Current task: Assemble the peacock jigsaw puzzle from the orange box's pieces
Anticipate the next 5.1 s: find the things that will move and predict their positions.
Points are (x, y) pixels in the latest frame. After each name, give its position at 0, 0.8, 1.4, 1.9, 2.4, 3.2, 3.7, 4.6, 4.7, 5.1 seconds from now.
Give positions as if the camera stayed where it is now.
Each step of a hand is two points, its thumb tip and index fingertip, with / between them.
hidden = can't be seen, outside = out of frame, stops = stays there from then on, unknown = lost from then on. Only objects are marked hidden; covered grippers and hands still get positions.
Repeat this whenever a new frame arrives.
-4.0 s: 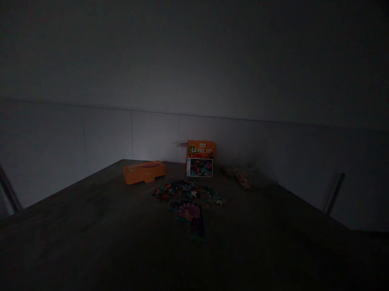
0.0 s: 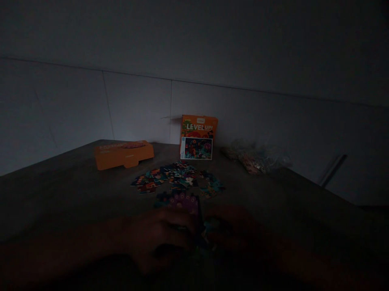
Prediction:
teal and white puzzle piece: (208, 232) (223, 197) hidden hidden hidden hidden (227, 207) stops
green and orange puzzle piece: (206, 194) (206, 194) (207, 197) (209, 203) (209, 203) (197, 248) (195, 285) stops
left hand: (176, 254)/(193, 259) (183, 235)/(198, 237) (183, 236)/(195, 238) (183, 236)/(195, 238) (183, 228)/(194, 234) (183, 227)/(195, 230) (179, 253)/(175, 263) (180, 257)/(176, 262) (179, 256)/(177, 262) (168, 257)/(185, 265)
right hand: (212, 231)/(204, 223) (226, 188)/(220, 187) (214, 208)/(200, 200) (214, 205)/(204, 196) (211, 210)/(206, 196) (211, 264)/(204, 244) outside/(208, 280) outside/(204, 277) outside/(205, 277) (208, 268)/(206, 267)

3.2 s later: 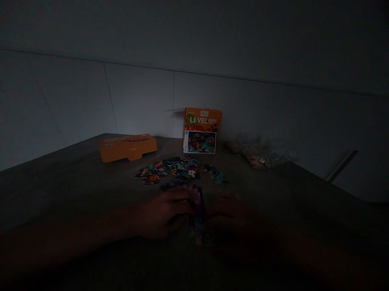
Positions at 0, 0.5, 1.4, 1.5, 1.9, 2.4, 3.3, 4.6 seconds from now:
green and orange puzzle piece: (201, 236) (201, 271) stops
left hand: (187, 217)/(199, 220) (183, 241)/(179, 250) (184, 244)/(181, 249) (184, 243)/(181, 249) (173, 244)/(190, 252) (171, 245)/(188, 254) (171, 246)/(196, 253) (174, 246)/(194, 249)
right hand: (214, 252)/(208, 233) (212, 281)/(212, 266) (212, 280)/(208, 263) (212, 281)/(209, 264) (212, 255)/(210, 254) (213, 251)/(209, 254) (216, 250)/(203, 248) (213, 257)/(208, 254)

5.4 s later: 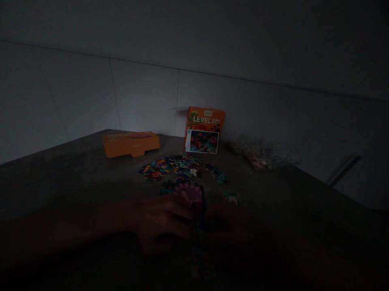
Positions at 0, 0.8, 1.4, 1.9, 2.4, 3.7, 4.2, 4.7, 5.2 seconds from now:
green and orange puzzle piece: (203, 266) (203, 266) (203, 266) (203, 266) (203, 266) (203, 266) (203, 266) (218, 270) (219, 267)
left hand: (174, 241)/(195, 247) (175, 244)/(199, 253) (176, 243)/(198, 254) (178, 237)/(198, 252) (179, 237)/(205, 250) (159, 194)/(171, 192) (147, 192)/(164, 190) (147, 198)/(168, 194) (155, 205)/(178, 199)
right hand: (216, 256)/(206, 247) (216, 264)/(203, 253) (216, 256)/(208, 249) (214, 250)/(206, 248) unknown

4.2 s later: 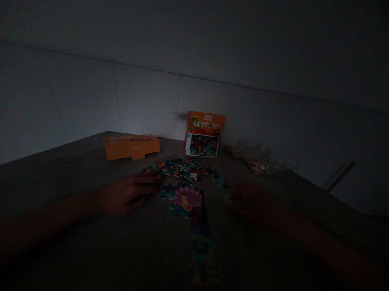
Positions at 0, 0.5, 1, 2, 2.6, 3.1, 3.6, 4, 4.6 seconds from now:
partly assembled peacock puzzle section: (191, 209) (202, 211) (202, 211) (199, 216) (196, 218) stops
green and orange puzzle piece: (205, 273) (219, 276) (219, 273) (219, 281) hidden hidden hidden hidden hidden
left hand: (148, 195)/(165, 194) (148, 202)/(170, 198) (156, 209)/(179, 203) (155, 212)/(178, 208) (155, 213)/(175, 209) (155, 203)/(171, 200) (154, 179)/(152, 176) (152, 179)/(152, 172) (152, 178)/(153, 171)
right hand: (231, 202)/(234, 205) (235, 205)/(232, 204) (234, 207)/(225, 199) (230, 206)/(225, 195) (228, 208)/(222, 191) (237, 202)/(230, 196) (222, 192)/(218, 181) (222, 193)/(218, 182) unknown

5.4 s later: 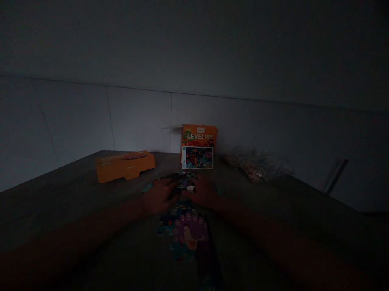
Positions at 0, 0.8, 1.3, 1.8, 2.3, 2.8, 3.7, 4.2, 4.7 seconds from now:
blue and purple puzzle piece: hidden (183, 187) (181, 185) (180, 184) (178, 183) (178, 180) hidden hidden hidden
left hand: (177, 193)/(179, 185) (177, 192)/(181, 183) (175, 189)/(176, 184) (170, 187)/(177, 182) (168, 184)/(174, 183) (169, 180)/(174, 179) (175, 187)/(177, 176) (175, 192)/(180, 186) (174, 190)/(171, 179)
right hand: (183, 190)/(188, 182) (185, 186)/(185, 181) (187, 183)/(185, 180) (190, 180)/(190, 182) (196, 176)/(197, 180) (194, 176)/(196, 179) (196, 176)/(192, 174) (185, 189)/(184, 181) (184, 191)/(184, 185)

